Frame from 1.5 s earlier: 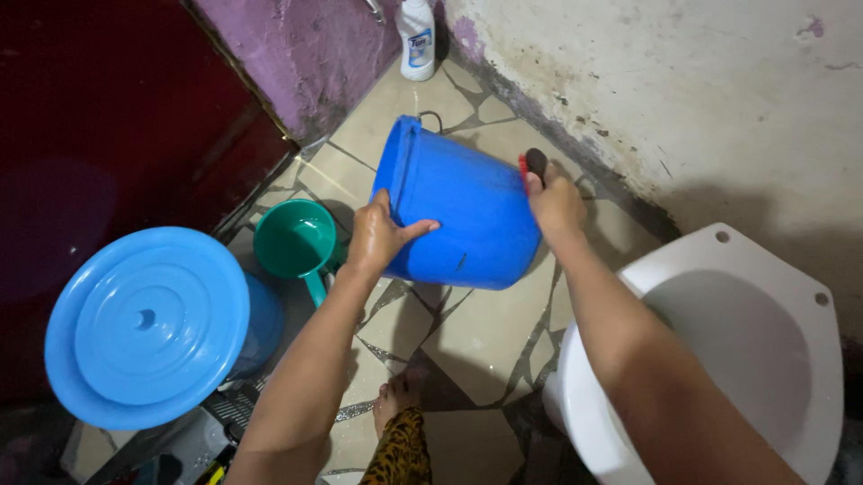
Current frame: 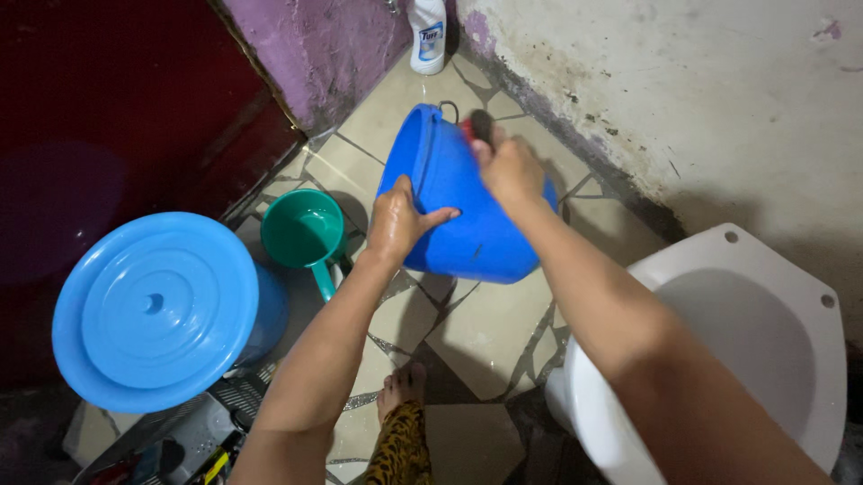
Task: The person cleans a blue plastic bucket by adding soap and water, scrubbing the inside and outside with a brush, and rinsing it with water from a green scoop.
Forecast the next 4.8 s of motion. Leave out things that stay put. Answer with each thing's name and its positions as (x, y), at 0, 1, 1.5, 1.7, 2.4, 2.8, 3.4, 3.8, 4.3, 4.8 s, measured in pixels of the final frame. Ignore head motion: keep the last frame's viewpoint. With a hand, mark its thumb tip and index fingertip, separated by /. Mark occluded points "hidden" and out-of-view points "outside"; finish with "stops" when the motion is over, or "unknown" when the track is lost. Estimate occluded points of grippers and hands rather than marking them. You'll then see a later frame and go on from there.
blue plastic bucket with wire handle: (461, 198) (459, 199) (466, 204) (465, 202) (466, 195) (450, 171) (452, 169) (457, 175) stops
black scrub brush with red bristles: (481, 136) (486, 155) (471, 145) (473, 146) (485, 114) (495, 107) (472, 132) (497, 98) (491, 147) (529, 154)
left hand: (456, 215)/(411, 198) (412, 173)/(402, 188) (427, 158)/(416, 165) (422, 163)/(413, 173) (447, 154)/(434, 159) (478, 158)/(451, 144) (479, 176)/(452, 136) (475, 182)/(438, 152) (475, 192)/(435, 165) (467, 194)/(424, 167)
right hand: (465, 147)/(480, 135) (490, 169)/(509, 145) (472, 170)/(484, 139) (480, 165)/(498, 150) (489, 133)/(499, 98) (499, 139)/(506, 96) (482, 155)/(492, 109) (489, 127)/(503, 88) (498, 167)/(512, 132) (516, 155)/(534, 149)

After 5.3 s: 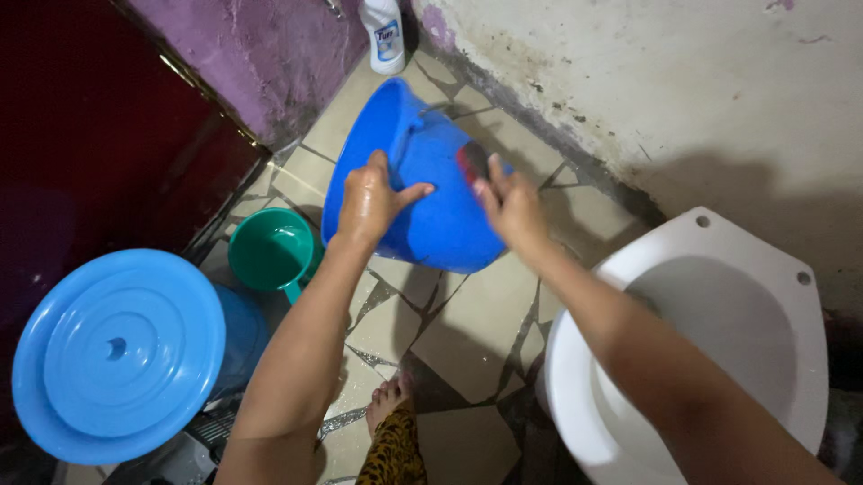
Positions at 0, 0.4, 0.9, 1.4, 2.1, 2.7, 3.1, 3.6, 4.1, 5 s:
blue plastic bucket with wire handle: (418, 181) (430, 183) (431, 181) (430, 183) (424, 206) (428, 217) (426, 222) (415, 227) (408, 215) (414, 195)
black scrub brush with red bristles: (476, 168) (465, 181) (509, 168) (455, 171) (488, 174) (419, 145) (441, 129) (408, 173) (432, 143) (383, 165)
left hand: (431, 192)/(385, 176) (414, 181)/(369, 178) (416, 187)/(371, 179) (426, 207)/(381, 189) (422, 125)/(403, 148) (380, 142)/(384, 168) (373, 154)/(376, 180) (368, 155)/(372, 179) (351, 138)/(357, 165) (353, 105)/(355, 136)
right hand: (482, 190)/(498, 168) (474, 198)/(491, 165) (494, 169)/(511, 171) (463, 194)/(477, 158) (485, 189)/(502, 164) (437, 165)/(445, 129) (440, 148)/(451, 116) (427, 188)/(427, 151) (425, 160)/(435, 132) (395, 191)/(395, 146)

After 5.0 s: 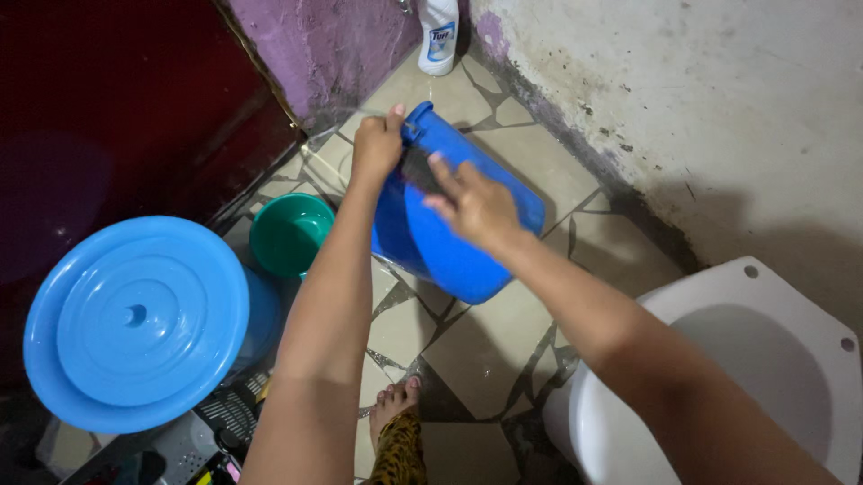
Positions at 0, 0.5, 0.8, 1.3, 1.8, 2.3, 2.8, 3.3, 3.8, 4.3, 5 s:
blue plastic bucket with wire handle: (452, 207) (442, 188) (442, 188) (442, 188) (442, 188) (455, 189) (464, 201) (472, 201) (473, 213) (465, 223) (474, 231)
black scrub brush with red bristles: (423, 172) (450, 166) (448, 166) (447, 163) (446, 165) (462, 167) (531, 162) (504, 167) (528, 198) (519, 203) (529, 192)
left hand: (398, 105)/(394, 135) (314, 147)/(330, 163) (301, 223)/(304, 230) (381, 126)/(387, 139) (308, 223)/(317, 231) (412, 127)/(396, 124) (415, 136)/(407, 145) (431, 163)/(419, 167) (416, 193)/(408, 198) (440, 198)/(399, 175) (435, 168)/(419, 169)
right hand: (431, 200)/(439, 154) (450, 190)/(458, 148) (448, 190)/(458, 149) (445, 187)/(459, 145) (442, 189)/(458, 147) (469, 192)/(478, 153) (519, 174)/(542, 152) (501, 191)/(521, 166) (526, 217)/(545, 193) (514, 227)/(536, 189) (520, 208)/(544, 184)

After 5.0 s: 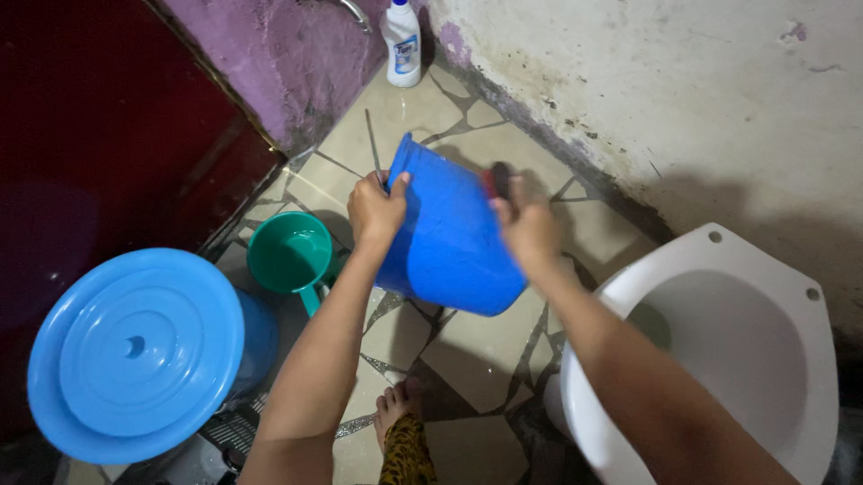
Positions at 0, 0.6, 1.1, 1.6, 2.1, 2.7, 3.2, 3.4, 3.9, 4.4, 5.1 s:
blue plastic bucket with wire handle: (449, 229) (445, 207) (429, 215) (438, 216) (440, 214) (443, 214) (444, 211) stops
black scrub brush with red bristles: (499, 186) (447, 182) (430, 149) (401, 167) (438, 128) (449, 139) (415, 198) (453, 140) (454, 177) (518, 155) (484, 196)
left hand: (405, 174)/(391, 178) (383, 187)/(376, 186) (349, 205)/(358, 214) (382, 195)/(385, 204) (403, 192)/(396, 212) (399, 191)/(398, 205) (383, 183)/(384, 186) (392, 188)/(383, 192) (372, 188)/(366, 204) (379, 164)/(369, 181) (389, 146)/(377, 162)
right hand: (493, 202)/(513, 176) (451, 205)/(462, 172) (424, 158)/(433, 135) (418, 188)/(412, 149) (445, 157)/(445, 123) (455, 162)/(457, 128) (432, 220)/(429, 181) (453, 159)/(472, 138) (459, 195)/(466, 167) (509, 170)/(519, 148) (486, 216)/(495, 177)

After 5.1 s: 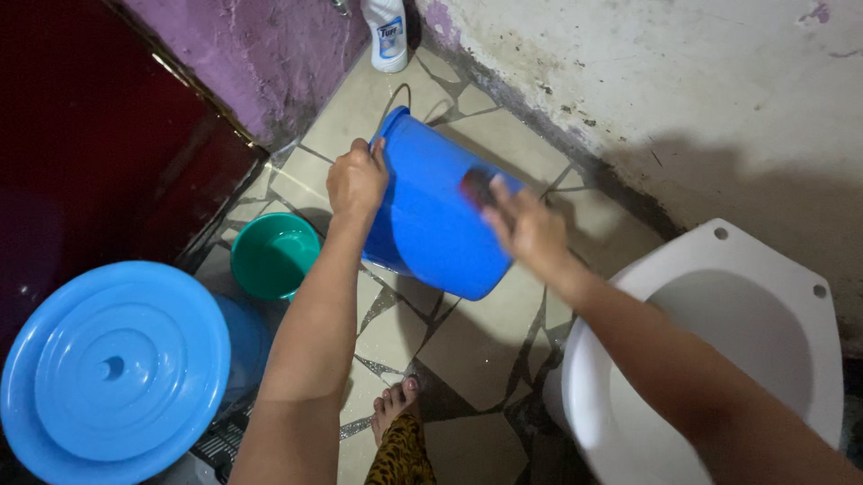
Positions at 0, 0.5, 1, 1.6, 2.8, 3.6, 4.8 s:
blue plastic bucket with wire handle: (437, 205) (440, 203) (434, 202) (431, 196) (418, 216) (462, 191) (453, 189)
black scrub brush with red bristles: (481, 193) (437, 153) (391, 192) (419, 157) (445, 218) (451, 194) (415, 125)
left hand: (381, 140)/(368, 157) (377, 135)/(366, 154) (349, 130)/(361, 153) (365, 143)/(358, 167) (351, 151)/(349, 158) (402, 196)/(394, 207) (433, 230)/(397, 210)
right hand: (484, 214)/(493, 173) (438, 178)/(447, 145) (401, 219)/(390, 179) (426, 182)/(427, 142) (445, 247)/(453, 204) (459, 223)/(465, 187) (427, 152)/(427, 107)

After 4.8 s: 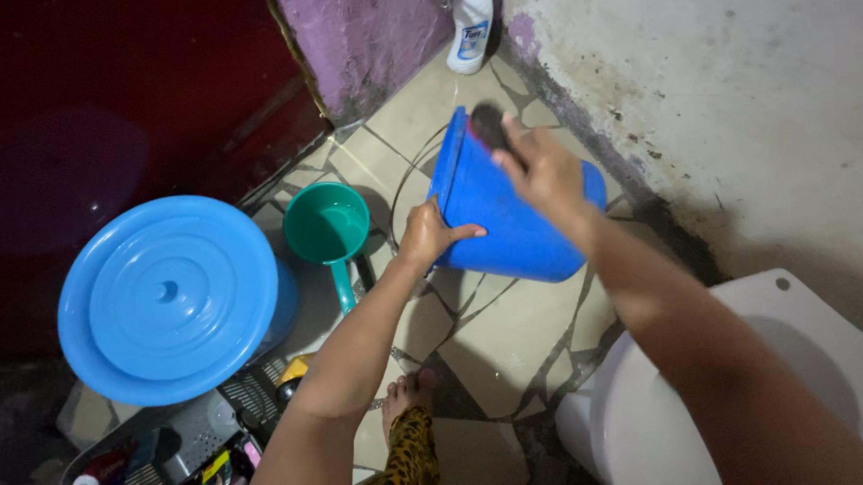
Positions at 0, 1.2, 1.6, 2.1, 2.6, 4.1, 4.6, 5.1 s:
blue plastic bucket with wire handle: (510, 199) (507, 204) (506, 204) (516, 198) (521, 202) (529, 202) (526, 203) (525, 218)
black scrub brush with red bristles: (491, 131) (473, 137) (526, 139) (500, 189) (613, 168) (608, 168) (613, 179) (546, 193)
left hand: (483, 235)/(450, 209) (482, 227)/(443, 199) (479, 230)/(444, 203) (483, 217)/(446, 190) (492, 203)/(458, 187) (484, 193)/(468, 198) (473, 187)/(465, 195) (488, 170)/(473, 186)
right hand: (496, 158)/(506, 115) (478, 158)/(479, 122) (523, 153)/(528, 138) (511, 210)/(522, 173) (592, 179)/(617, 158) (596, 175)/(611, 190) (594, 187)/(609, 191) (539, 216)/(563, 185)

